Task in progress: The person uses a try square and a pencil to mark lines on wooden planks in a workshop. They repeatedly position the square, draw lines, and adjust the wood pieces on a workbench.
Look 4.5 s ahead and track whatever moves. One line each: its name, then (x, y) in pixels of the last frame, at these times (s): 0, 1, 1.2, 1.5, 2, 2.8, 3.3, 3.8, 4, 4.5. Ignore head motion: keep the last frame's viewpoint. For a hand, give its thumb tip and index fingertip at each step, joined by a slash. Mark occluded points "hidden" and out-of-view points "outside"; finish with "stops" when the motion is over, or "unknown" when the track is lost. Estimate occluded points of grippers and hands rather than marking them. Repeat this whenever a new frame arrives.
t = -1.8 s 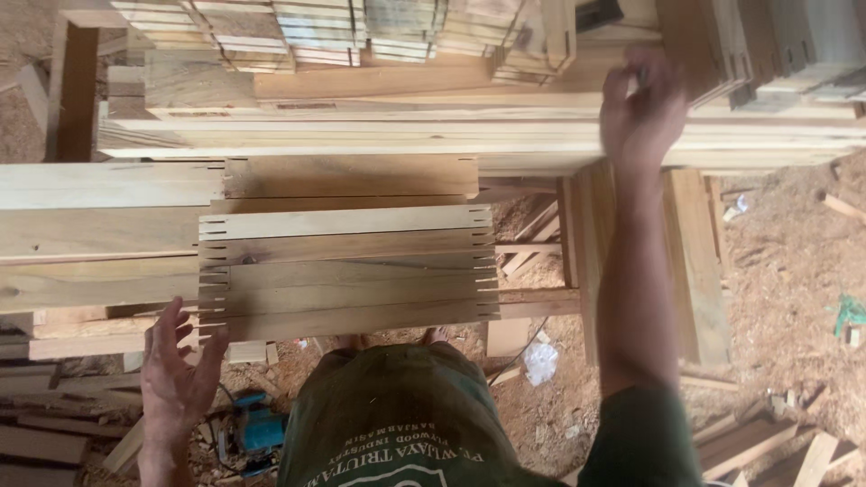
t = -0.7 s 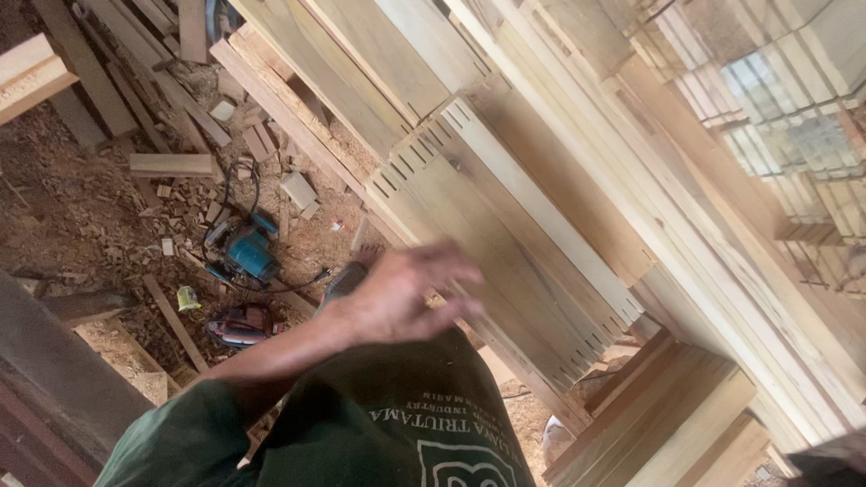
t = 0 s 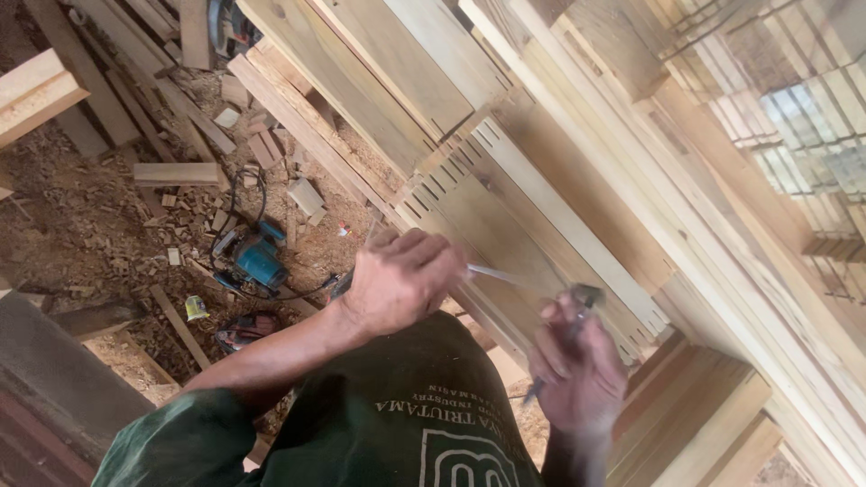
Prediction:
dark metal try square: (574, 314) (501, 215) (510, 214) (515, 198) (516, 206) (518, 211) (513, 213) stops
slim marking pen: (487, 272) (478, 253) (475, 253) (460, 224) (435, 178) (448, 159) (450, 165) (459, 168) (478, 172) (492, 143)
left hand: (465, 270)/(458, 261) (453, 269)/(442, 275) (450, 266)/(442, 271) (432, 244)/(440, 245) (406, 200)/(422, 208) (418, 184)/(431, 196) (419, 188)/(433, 202) (428, 189)/(440, 204) (446, 190)/(449, 208) (519, 156)/(523, 164)
right hand: (594, 323)/(572, 303) (525, 232)/(544, 206) (550, 210)/(566, 188) (576, 179)/(592, 162) (574, 182)/(588, 157) (586, 185)/(599, 159) (580, 188)/(589, 161) (583, 188)/(594, 162) (585, 188)/(596, 162) (529, 199)/(583, 171)

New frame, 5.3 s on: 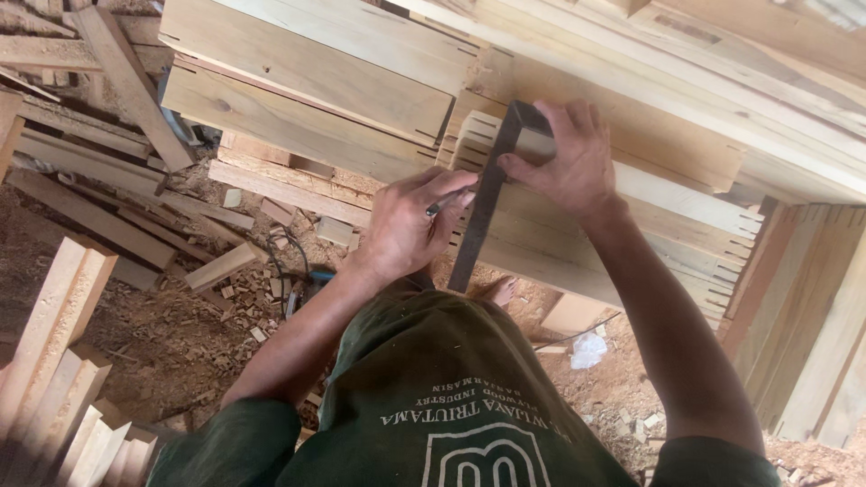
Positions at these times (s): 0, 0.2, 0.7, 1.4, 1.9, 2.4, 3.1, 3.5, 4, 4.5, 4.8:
dark metal try square: (491, 179) (492, 179) (494, 178) (497, 176) (493, 180) (602, 151) (592, 341) (632, 306) (651, 316) (654, 297) (668, 294)
slim marking pen: (445, 203) (442, 232) (437, 259) (467, 155) (459, 205) (398, 161) (563, 387) (557, 395) (657, 450) hidden hidden
left hand: (459, 197)/(474, 182) (459, 220)/(471, 199) (458, 247)/(462, 231) (481, 141)/(491, 128) (470, 201)/(473, 191) (425, 175)/(438, 188) (619, 362)/(623, 330) (649, 387)/(639, 354) (619, 395)/(601, 367) (585, 382)/(648, 340) (596, 373)/(667, 332)
right hand: (503, 160)/(536, 108) (503, 161)/(539, 109) (505, 163)/(541, 107) (512, 152)/(546, 105) (505, 161)/(540, 109) (587, 147)/(602, 109) (614, 327)/(571, 341) (604, 344)/(583, 323) (673, 400)/(661, 396) (634, 361)/(615, 374) (640, 356)/(616, 373)

